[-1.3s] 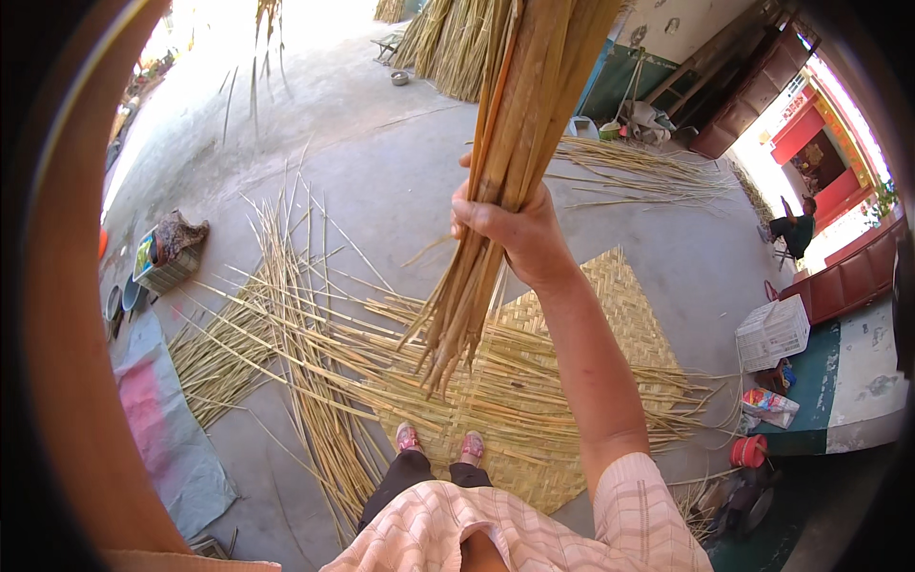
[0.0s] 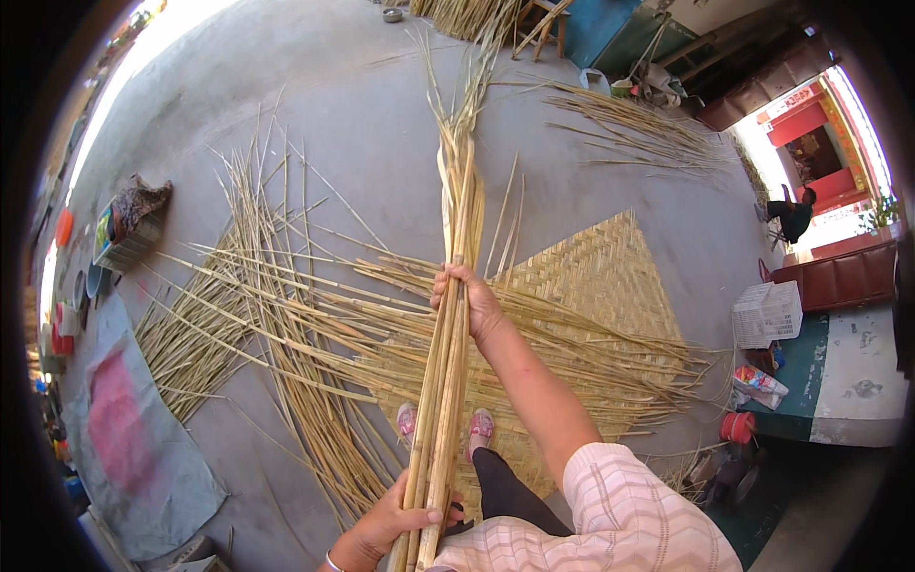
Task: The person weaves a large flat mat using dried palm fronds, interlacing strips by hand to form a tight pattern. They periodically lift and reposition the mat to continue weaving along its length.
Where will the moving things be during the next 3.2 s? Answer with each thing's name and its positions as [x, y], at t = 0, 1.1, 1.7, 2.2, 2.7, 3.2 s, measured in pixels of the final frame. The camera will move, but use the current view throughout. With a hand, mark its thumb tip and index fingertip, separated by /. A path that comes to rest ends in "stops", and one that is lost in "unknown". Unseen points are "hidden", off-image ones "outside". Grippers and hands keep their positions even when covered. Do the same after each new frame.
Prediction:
bundle of long dried palm strips: [453, 307] [432, 350] [437, 382] [432, 415] stops
left hand: [443, 512]/[439, 472] [424, 511]/[408, 487] [438, 504]/[422, 485] [489, 544]/[471, 543] outside [525, 571]/[521, 569]
right hand: [450, 270]/[448, 270] [576, 472]/[576, 469] [585, 463]/[585, 458] [562, 453]/[562, 445] [549, 459]/[544, 446] [554, 426]/[552, 413]

